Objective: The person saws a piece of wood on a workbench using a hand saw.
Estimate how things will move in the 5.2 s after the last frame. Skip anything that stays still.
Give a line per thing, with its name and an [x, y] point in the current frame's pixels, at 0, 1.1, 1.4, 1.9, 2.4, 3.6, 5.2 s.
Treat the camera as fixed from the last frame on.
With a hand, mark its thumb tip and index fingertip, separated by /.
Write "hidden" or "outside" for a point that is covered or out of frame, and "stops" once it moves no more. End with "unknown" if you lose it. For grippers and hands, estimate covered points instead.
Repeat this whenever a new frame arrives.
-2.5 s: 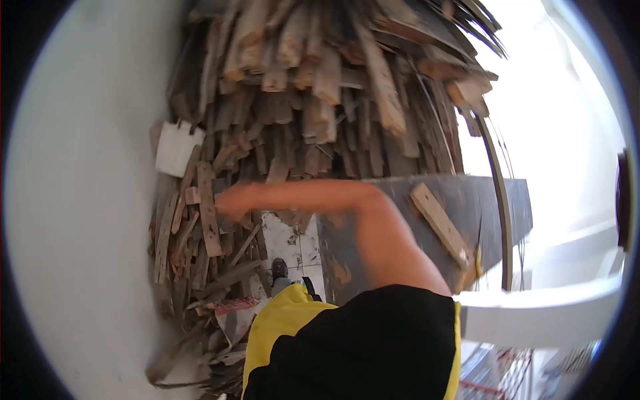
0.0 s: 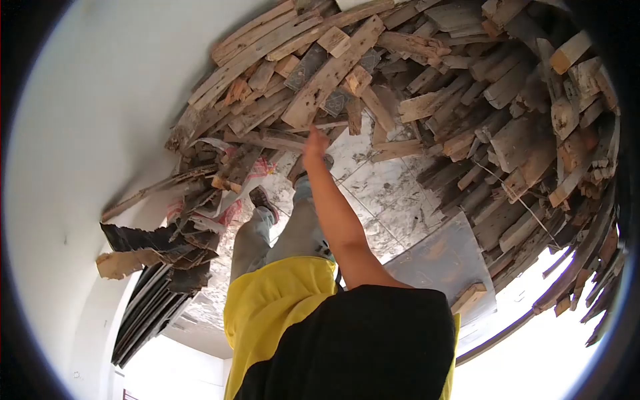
rough weathered wooden plank: hidden [289, 154] [289, 154] [278, 143] [270, 217] [423, 323] [437, 308]

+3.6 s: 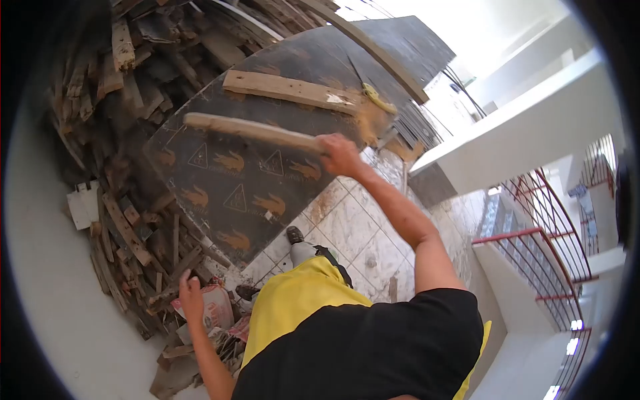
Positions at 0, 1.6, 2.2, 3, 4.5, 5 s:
rough weathered wooden plank: [258, 132] [279, 112] [268, 111] [259, 135] hidden hidden
right hand: [324, 158]/[319, 140] [316, 125]/[313, 107] [317, 125]/[314, 110] [290, 158]/[278, 137] [187, 267]/[188, 267] unknown

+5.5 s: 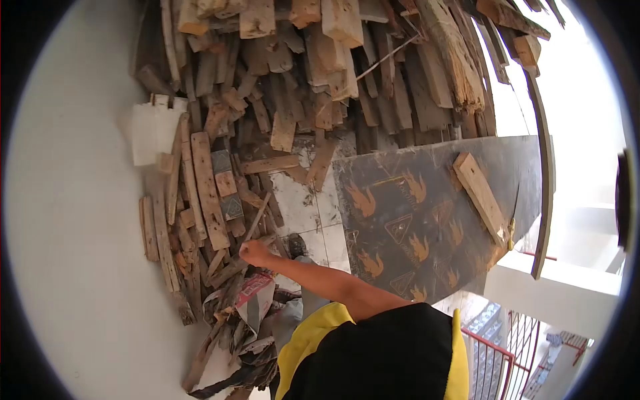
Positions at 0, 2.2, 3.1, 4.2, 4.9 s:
long pale plank with dark knots: hidden outside outside [428, 271] [449, 223]
right hand: [241, 255]/[243, 257] outside [545, 77]/[522, 56] [492, 322]/[490, 319] [504, 261]/[506, 258]

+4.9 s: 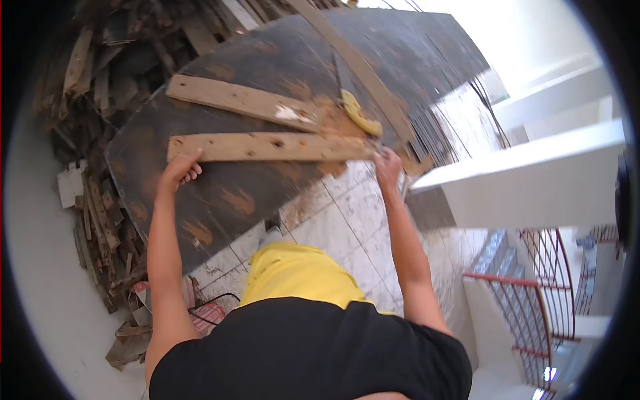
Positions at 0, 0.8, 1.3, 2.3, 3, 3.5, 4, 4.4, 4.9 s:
short wooden plank with a white patch: [245, 102] [240, 125] [258, 141] [257, 143] [249, 143] [258, 142] [264, 142] [267, 142] [288, 145]
hand saw with a yellow handle: [347, 100] [347, 100] [347, 100] [347, 100] [347, 100] [347, 100] [347, 100] [347, 100] [371, 119]
left hand: [201, 151]/[195, 173] [142, 136]/[141, 132] [167, 141]/[162, 139] [174, 165]/[170, 161] [173, 180]/[169, 172] [174, 177]/[174, 172] [176, 175]/[177, 173] [177, 177]/[177, 173] [338, 148]/[337, 116]
right hand: [373, 154]/[380, 150] [344, 118]/[346, 117] [346, 151]/[340, 155] [353, 133]/[353, 140] [353, 127]/[353, 129] [364, 140]/[359, 135] [348, 145]/[348, 134] [370, 138]/[368, 130] [357, 110]/[358, 103]

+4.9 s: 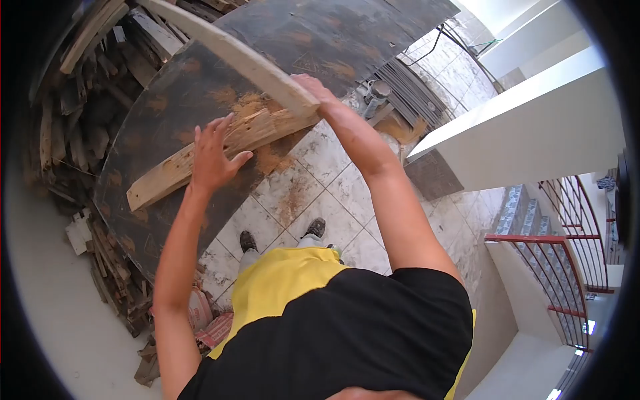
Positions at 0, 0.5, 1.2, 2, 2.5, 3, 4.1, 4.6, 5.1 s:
short wooden plank with a white patch: [200, 160] [206, 158] [208, 150] [205, 157] [195, 163] hidden [82, 21] [86, 16] [97, 9]
hand saw with a yellow handle: [298, 98] [328, 117] [307, 194] [298, 151] [280, 120] [280, 122] stops
left hand: [245, 148]/[231, 116] [250, 151]/[245, 108] [249, 140]/[237, 107] [247, 138]/[236, 106] [253, 144]/[237, 112] unknown
right hand: [286, 94]/[288, 87] [328, 144]/[328, 130] [314, 212]/[314, 202] [311, 167]/[308, 160] [292, 131]/[294, 135] [290, 134]/[292, 141] [283, 135]/[287, 146] [280, 136]/[284, 148] [282, 137]/[286, 142]

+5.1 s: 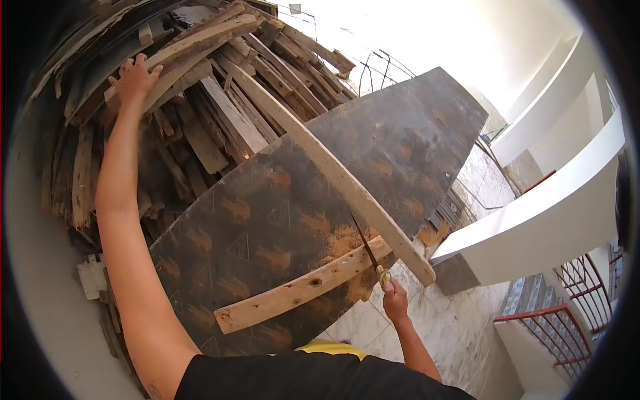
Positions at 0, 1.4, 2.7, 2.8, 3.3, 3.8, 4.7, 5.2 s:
hand saw with a yellow handle: [380, 270] [380, 329] [364, 276] [368, 289] [363, 272] [365, 278] [359, 263] [362, 267]
left hand: [153, 69]/[139, 58] [342, 277]/[338, 251] [343, 271]/[341, 252] stops
right hand: [387, 283]/[383, 283] [385, 338]/[383, 328] [370, 295]/[367, 285] [373, 307]/[370, 297] [369, 290]/[365, 280] [371, 295]/[368, 285] [364, 282]/[361, 276] [365, 284]/[361, 278]

